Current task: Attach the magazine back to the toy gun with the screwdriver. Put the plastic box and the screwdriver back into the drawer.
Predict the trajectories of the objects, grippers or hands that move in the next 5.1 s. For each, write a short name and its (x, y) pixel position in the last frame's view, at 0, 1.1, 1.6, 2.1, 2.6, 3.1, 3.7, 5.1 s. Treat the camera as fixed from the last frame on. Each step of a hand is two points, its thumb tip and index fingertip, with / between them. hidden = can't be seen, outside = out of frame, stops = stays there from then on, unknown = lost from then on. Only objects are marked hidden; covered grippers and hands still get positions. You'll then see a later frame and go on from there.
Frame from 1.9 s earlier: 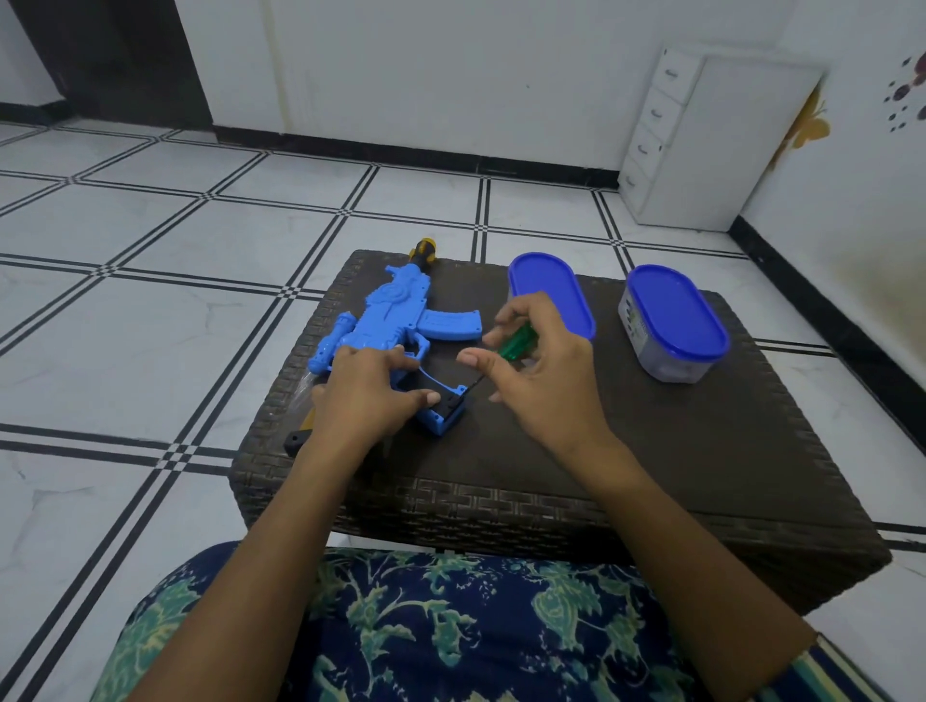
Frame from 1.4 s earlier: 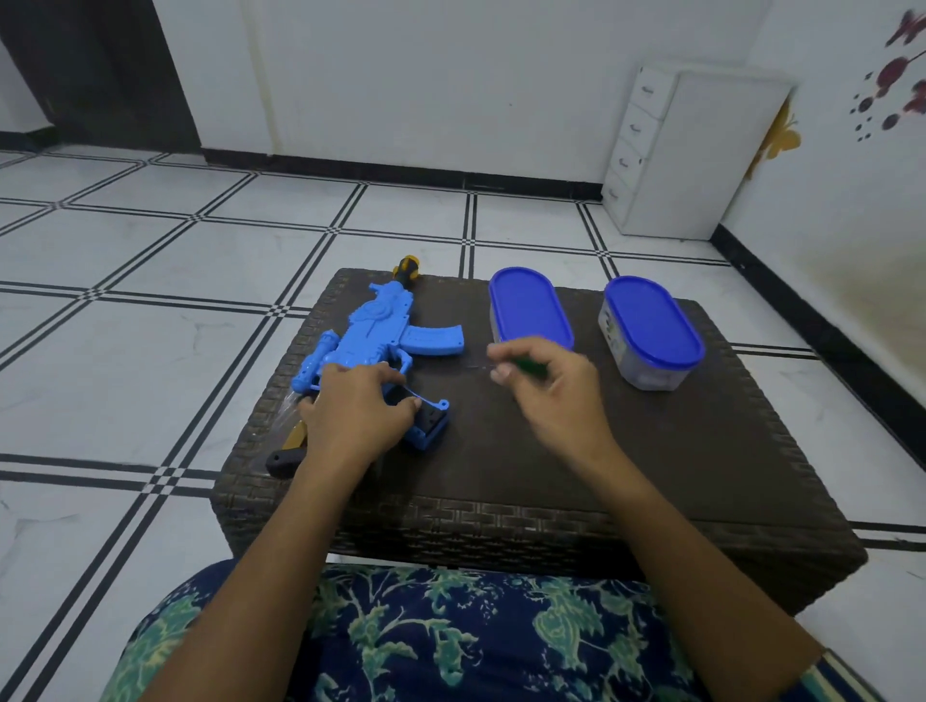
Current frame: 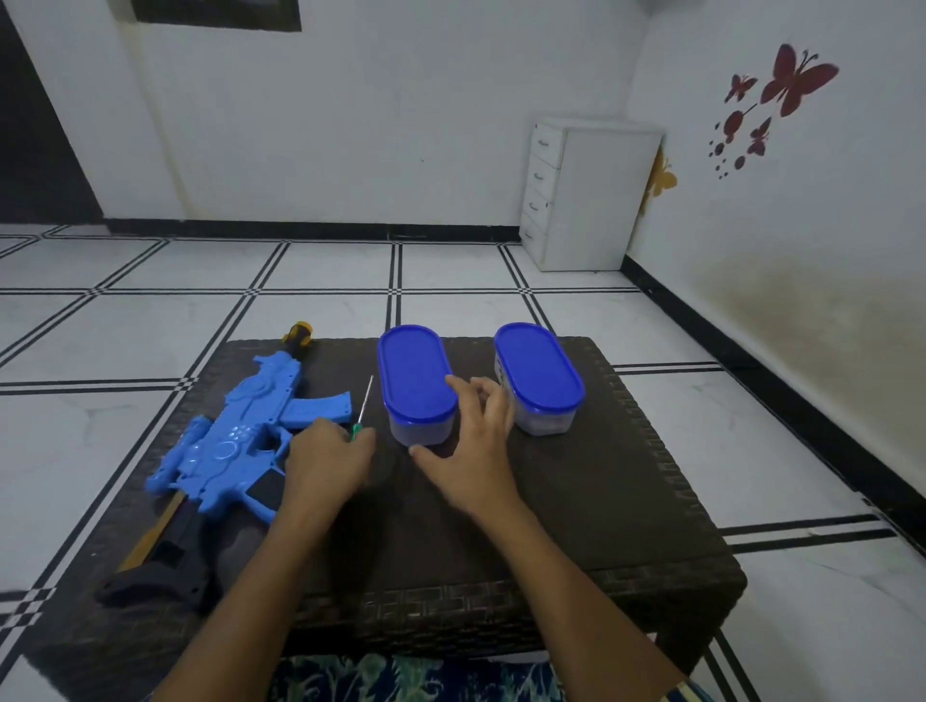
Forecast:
green-handled screwdriver: (359, 420) (383, 410) (394, 411) (386, 412) (381, 392) (371, 297) outside outside
oval plastic box with blue lid: (417, 382) (444, 424) (454, 428) (444, 427) (440, 405) (414, 307) outside outside
oval plastic box with blue lid: (538, 376) (538, 376) (534, 378) (513, 407) (514, 394) (482, 320) outside outside
left hand: (363, 428)/(354, 458) (440, 395)/(425, 422) (447, 397)/(437, 423) (440, 395)/(433, 420) (434, 379)/(426, 401) (410, 283)/(410, 308) outside outside
right hand: (415, 443)/(447, 377) (507, 402)/(513, 388) (571, 390)/(569, 394) (545, 427)/(555, 420) (511, 386)/(519, 382) (476, 308)/(486, 312) outside outside

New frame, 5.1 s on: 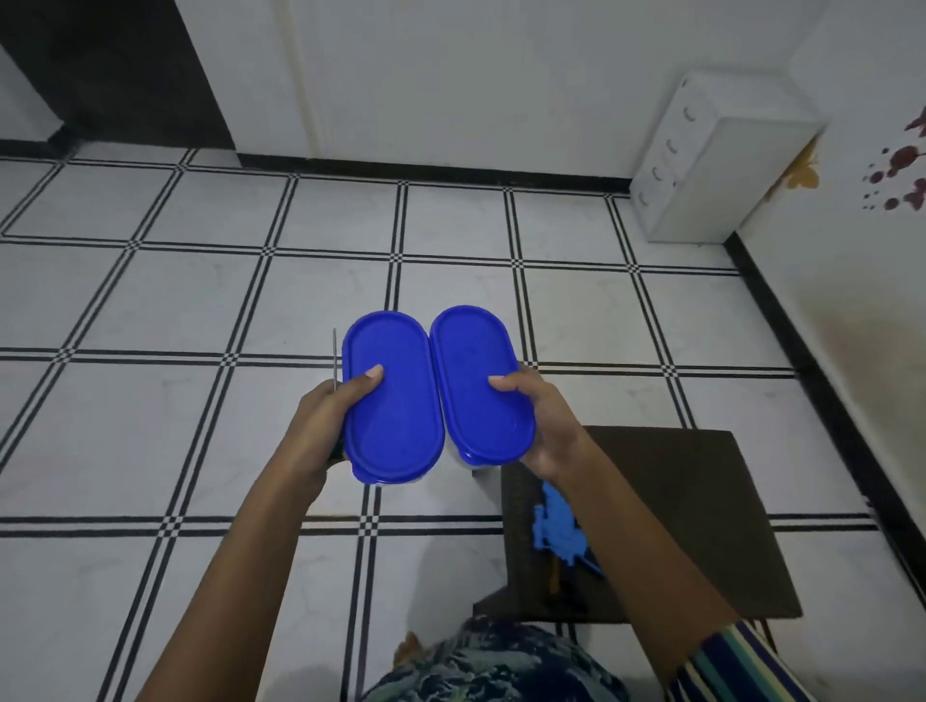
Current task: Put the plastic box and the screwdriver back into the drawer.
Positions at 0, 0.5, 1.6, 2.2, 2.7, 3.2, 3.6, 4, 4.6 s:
green-handled screwdriver: (336, 379) (331, 252) (453, 3) outside outside (665, 35) (664, 65) stops
oval plastic box with blue lid: (392, 397) (375, 273) (469, 22) outside (637, 2) (670, 47) (666, 76) stops
oval plastic box with blue lid: (482, 385) (446, 271) (504, 40) (599, 7) (657, 18) (687, 59) (680, 91) (672, 108) (666, 116)
left hand: (385, 366)/(385, 383) (370, 243)/(369, 266) outside/(470, 24) outside outside/(636, 8) (676, 38)/(669, 50) (674, 67)/(667, 80) stops
right hand: (480, 382)/(480, 367) (448, 257)/(446, 265) (507, 27)/(505, 45) outside/(600, 11) (662, 11)/(659, 22) (693, 54)/(688, 67) (683, 86)/(679, 101) (674, 106)/(688, 109) (669, 113)/(678, 118)

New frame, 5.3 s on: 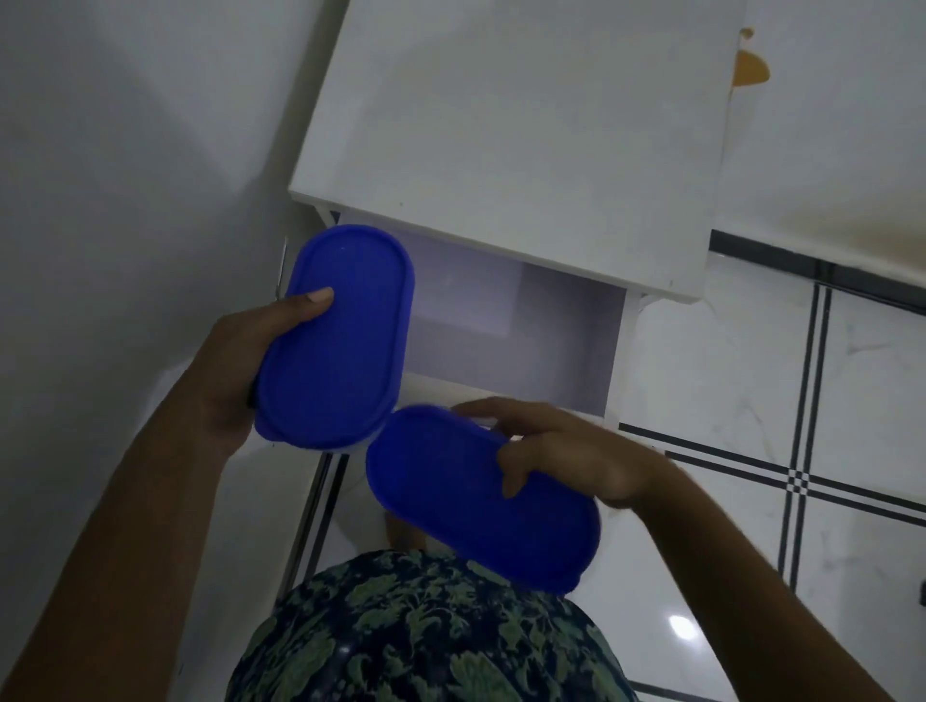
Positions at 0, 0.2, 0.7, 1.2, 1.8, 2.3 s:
green-handled screwdriver: (278, 292) (281, 274) (380, 292) (406, 297) (379, 310) (409, 346)
oval plastic box with blue lid: (336, 337) (332, 320) (438, 312) (452, 317) (447, 312) (447, 312)
oval plastic box with blue lid: (482, 498) (510, 420) (535, 331) (536, 339) (535, 330) (535, 330)
left hand: (329, 296)/(346, 294) (324, 288)/(347, 282) (434, 280)/(429, 297) (460, 292)/(434, 312) (381, 320)/(378, 346) (429, 349)/(401, 298)
right hand: (497, 484)/(445, 415) (536, 414)/(490, 372) (557, 330)/(550, 321) (563, 340)/(562, 326) (520, 370)/(557, 341) (504, 365)/(566, 320)

